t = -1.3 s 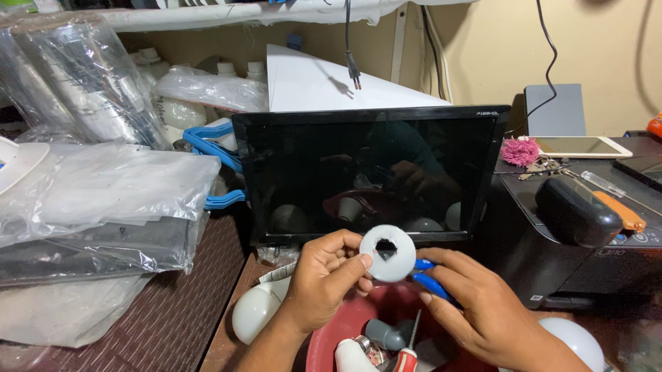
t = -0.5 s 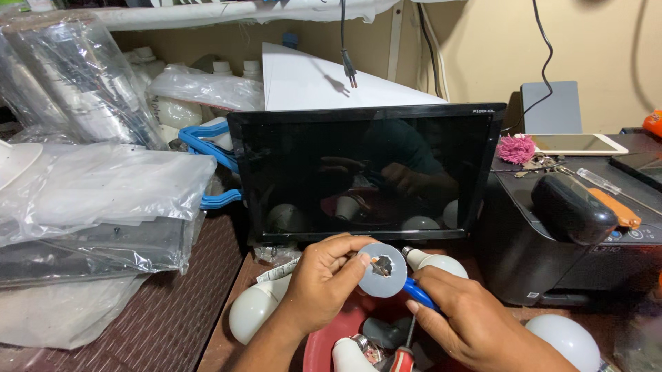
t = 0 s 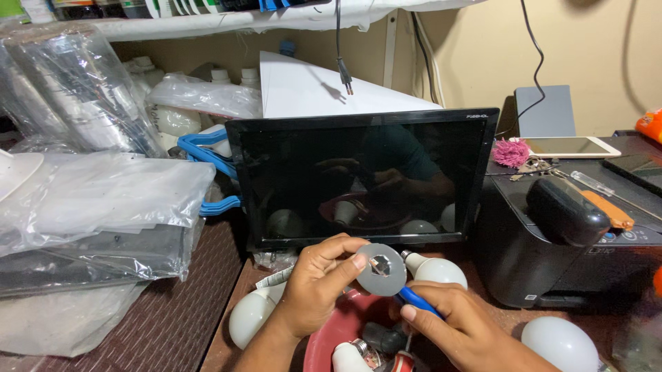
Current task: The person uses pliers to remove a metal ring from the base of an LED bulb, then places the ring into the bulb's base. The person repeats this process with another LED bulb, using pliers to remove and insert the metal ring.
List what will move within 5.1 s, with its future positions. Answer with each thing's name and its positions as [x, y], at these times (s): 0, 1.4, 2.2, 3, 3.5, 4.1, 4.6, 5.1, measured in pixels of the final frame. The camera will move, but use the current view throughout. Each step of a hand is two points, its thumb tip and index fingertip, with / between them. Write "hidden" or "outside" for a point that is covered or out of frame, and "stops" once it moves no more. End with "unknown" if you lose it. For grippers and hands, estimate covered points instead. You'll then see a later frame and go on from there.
gray disc ring with center hole: [380, 270] [385, 265] [384, 266] [400, 277] [403, 282] [400, 282] [407, 302] [380, 251]
blue-handled cutting pliers: [409, 296] [412, 292] [411, 292] [433, 256] [432, 266] [430, 269] [432, 270] [431, 275]
left hand: [363, 256]/[379, 252] [366, 257]/[380, 248] [367, 260]/[379, 250] [395, 283]/[397, 266] [404, 288]/[403, 281] [400, 287]/[404, 270] [408, 298]/[406, 290] [366, 248]/[365, 248]
right hand: [405, 312]/[406, 318] [404, 304]/[400, 298] [406, 307]/[401, 295] [416, 281]/[410, 284] [416, 284]/[409, 273] [418, 285]/[412, 281] [417, 285]/[409, 276] [428, 292]/[406, 288]

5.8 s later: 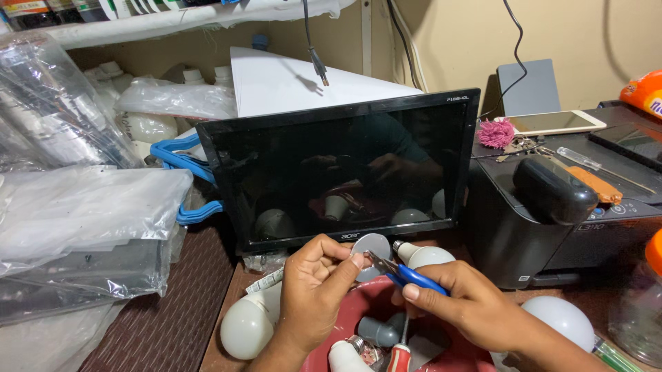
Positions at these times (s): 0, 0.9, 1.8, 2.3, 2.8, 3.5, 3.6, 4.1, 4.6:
gray disc ring with center hole: [370, 256] [372, 253] [355, 243] [375, 261] [375, 263] [376, 265] [376, 265] [378, 264] [376, 260]
blue-handled cutting pliers: [405, 275] [407, 276] [425, 254] [410, 274] [408, 278] [410, 287] [411, 288] [415, 287] [410, 285]
left hand: [357, 258]/[354, 260] [359, 258]/[354, 259] [341, 250]/[338, 233] [358, 261]/[358, 249] stops
right hand: [406, 290]/[401, 309] [400, 293]/[403, 293] [430, 272]/[420, 247] [412, 294]/[402, 261] [408, 301]/[398, 276] [398, 307]/[395, 289] [399, 306]/[401, 288] [403, 304]/[419, 299] [398, 304]/[393, 279]

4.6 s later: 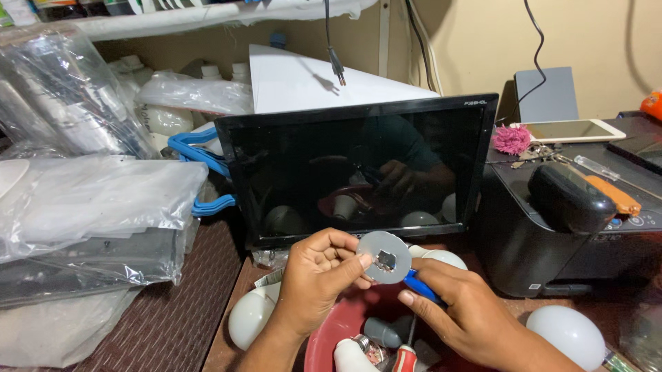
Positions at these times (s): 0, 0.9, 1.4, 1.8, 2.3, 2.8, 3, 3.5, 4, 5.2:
gray disc ring with center hole: [384, 257] [384, 261] [386, 259] [385, 259] [382, 257] [381, 256] [382, 256] [384, 255] [363, 255] [396, 292]
blue-handled cutting pliers: [416, 283] [418, 288] [416, 287] [415, 289] [412, 286] [413, 284] [413, 284] [416, 284] [423, 268] [428, 366]
left hand: [366, 258]/[365, 249] [367, 259]/[370, 249] [369, 258]/[369, 253] [368, 258]/[369, 254] [368, 255]/[370, 248] [368, 256]/[369, 248] [367, 254]/[371, 245] [370, 255]/[371, 249] [357, 251]/[356, 239] [387, 299]/[394, 265]
right hand: [404, 301]/[400, 276] [402, 301]/[412, 303] [402, 300]/[397, 278] [399, 303]/[393, 284] [398, 298]/[396, 272] [398, 294]/[409, 286] [398, 297]/[400, 286] [400, 295]/[404, 284] [419, 287]/[419, 264] [405, 297]/[397, 262]

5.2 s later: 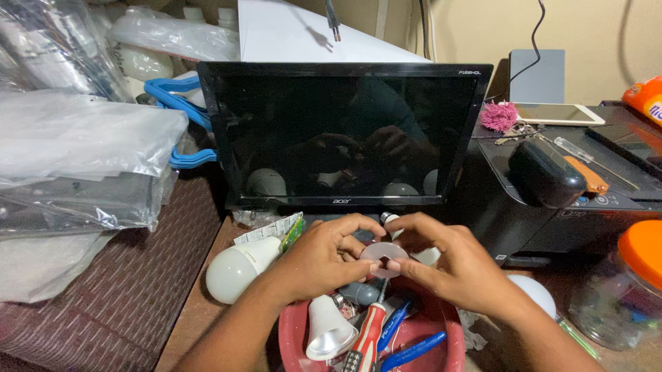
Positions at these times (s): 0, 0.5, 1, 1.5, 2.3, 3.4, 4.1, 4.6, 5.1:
gray disc ring with center hole: [384, 258] [406, 239] [416, 239] [428, 241] [421, 241] [390, 252] [389, 237] stops
white plastic bulb base housing: [328, 330] [347, 337] [377, 317] [385, 285] [411, 253] [394, 247] [375, 263] [373, 268] [369, 271]
left hand: [374, 264]/[383, 234] [316, 360]/[365, 320] [369, 356]/[366, 301] [387, 316]/[376, 262] [392, 261]/[405, 219] [378, 244]/[405, 224] [383, 241]/[393, 240] [384, 245]/[397, 235] [381, 251]/[386, 250]
right hand: [392, 263]/[388, 230] [414, 241]/[413, 221] [424, 241]/[421, 221] [439, 240]/[428, 224] [443, 238]/[432, 214] [413, 253]/[406, 233] [393, 257]/[388, 230] [406, 235]/[396, 219] [400, 245]/[394, 221]

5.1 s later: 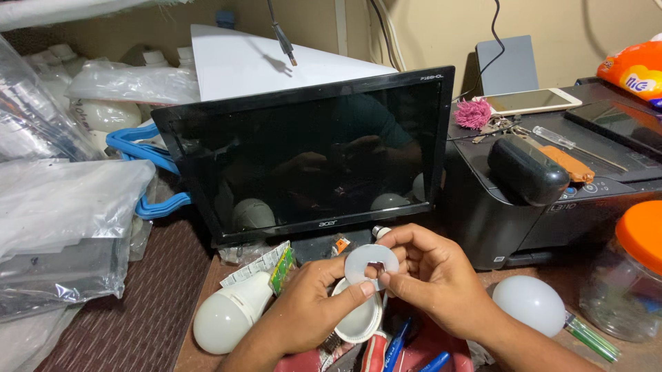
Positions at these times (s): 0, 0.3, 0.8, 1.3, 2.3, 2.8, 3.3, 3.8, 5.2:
gray disc ring with center hole: [371, 268] [361, 244] [352, 240] [354, 244] [356, 249] stops
white plastic bulb base housing: [356, 313] [348, 291] [339, 288] [340, 291] [341, 294] stops
left hand: [367, 288]/[373, 283] [361, 265]/[371, 267] [346, 252]/[362, 263] [346, 257]/[364, 266] [350, 260]/[366, 269] [353, 258]/[366, 269] [351, 259]/[366, 266] [349, 261]/[360, 272] [351, 263]/[361, 274]
right hand: [387, 278]/[378, 250] [379, 266]/[379, 227] outside outside outside outside outside outside outside

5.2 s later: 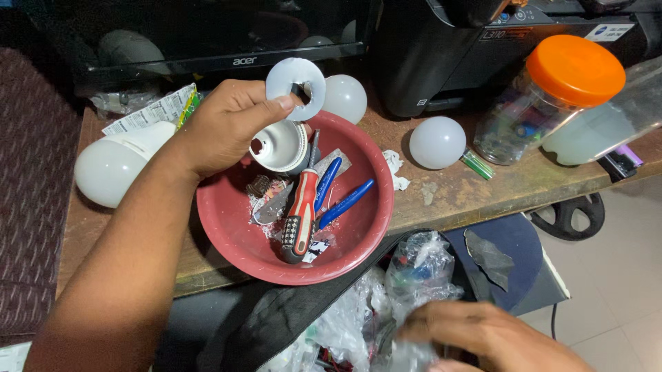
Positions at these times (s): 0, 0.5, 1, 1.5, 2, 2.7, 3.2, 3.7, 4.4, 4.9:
gray disc ring with center hole: [296, 89] [294, 85] [292, 84] [310, 105] [301, 97] [312, 117] [301, 140] [298, 142] [300, 148] [346, 113]
white plastic bulb base housing: [279, 146] [278, 140] [276, 140] [285, 155] [281, 155] [304, 115] [307, 113] [303, 114] [308, 110] [291, 92]
clear plastic bag of parts: [412, 346] [362, 335] [365, 337] [365, 337] [365, 337] hidden hidden hidden hidden hidden
left hand: [292, 103]/[302, 120] [285, 97]/[300, 112] [287, 98]/[303, 111] [304, 126]/[315, 133] [295, 122]/[311, 127] [260, 62]/[313, 56] [253, 73]/[315, 39] [247, 68]/[316, 43] [257, 57]/[323, 44] [311, 87]/[296, 23]
right hand: [427, 366]/[407, 336] outside [416, 370]/[399, 338] [327, 135]/[318, 72] [314, 104]/[289, 83] [335, 121]/[317, 80] [326, 143]/[308, 115] [327, 143]/[310, 114] [329, 148]/[314, 119] [368, 103]/[340, 86]

